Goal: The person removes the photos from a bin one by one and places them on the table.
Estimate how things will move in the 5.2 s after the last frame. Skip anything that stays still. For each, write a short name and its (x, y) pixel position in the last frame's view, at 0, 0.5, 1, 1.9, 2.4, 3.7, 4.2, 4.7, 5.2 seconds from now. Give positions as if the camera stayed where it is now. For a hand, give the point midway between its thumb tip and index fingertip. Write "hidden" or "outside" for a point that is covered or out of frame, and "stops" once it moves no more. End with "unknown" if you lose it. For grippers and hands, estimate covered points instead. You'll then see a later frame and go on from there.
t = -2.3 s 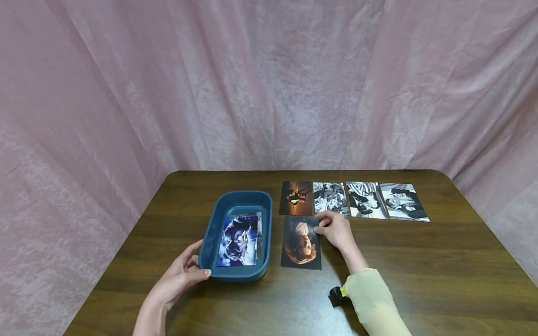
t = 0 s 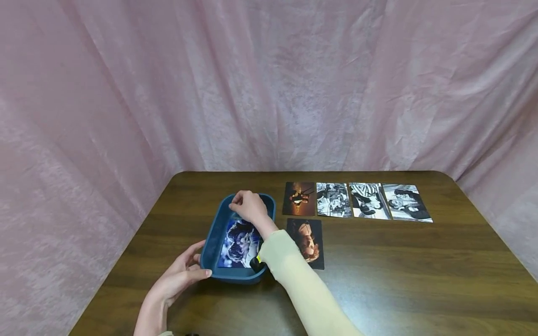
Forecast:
blue and white photo: (240, 243) (240, 243) (241, 238) (242, 235) (242, 234) (310, 212) (351, 234) (349, 243) (349, 246)
left hand: (209, 254) (208, 254) (208, 255) (208, 253) (209, 252) (206, 250) (205, 245) stops
right hand: (229, 205) (237, 230) (239, 226) (246, 221) (249, 210) (323, 192) (362, 213) (356, 222) (355, 228)

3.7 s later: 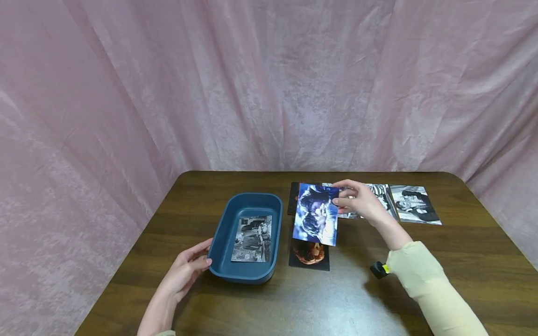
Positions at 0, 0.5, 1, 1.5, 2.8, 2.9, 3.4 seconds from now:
blue and white photo: (316, 214) (359, 236) (356, 246) (356, 249) (357, 245) stops
right hand: (329, 193) (369, 214) (363, 223) (362, 229) (348, 208) (337, 199) (264, 173)

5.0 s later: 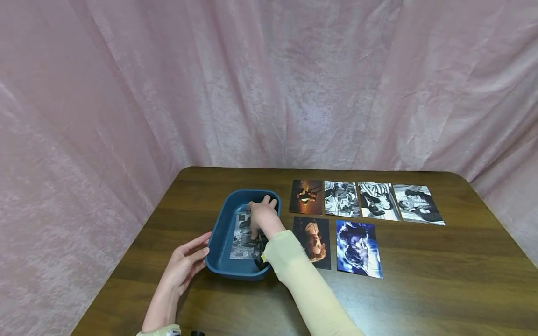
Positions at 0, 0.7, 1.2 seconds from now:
right hand: (248, 221) (254, 214) (253, 206)

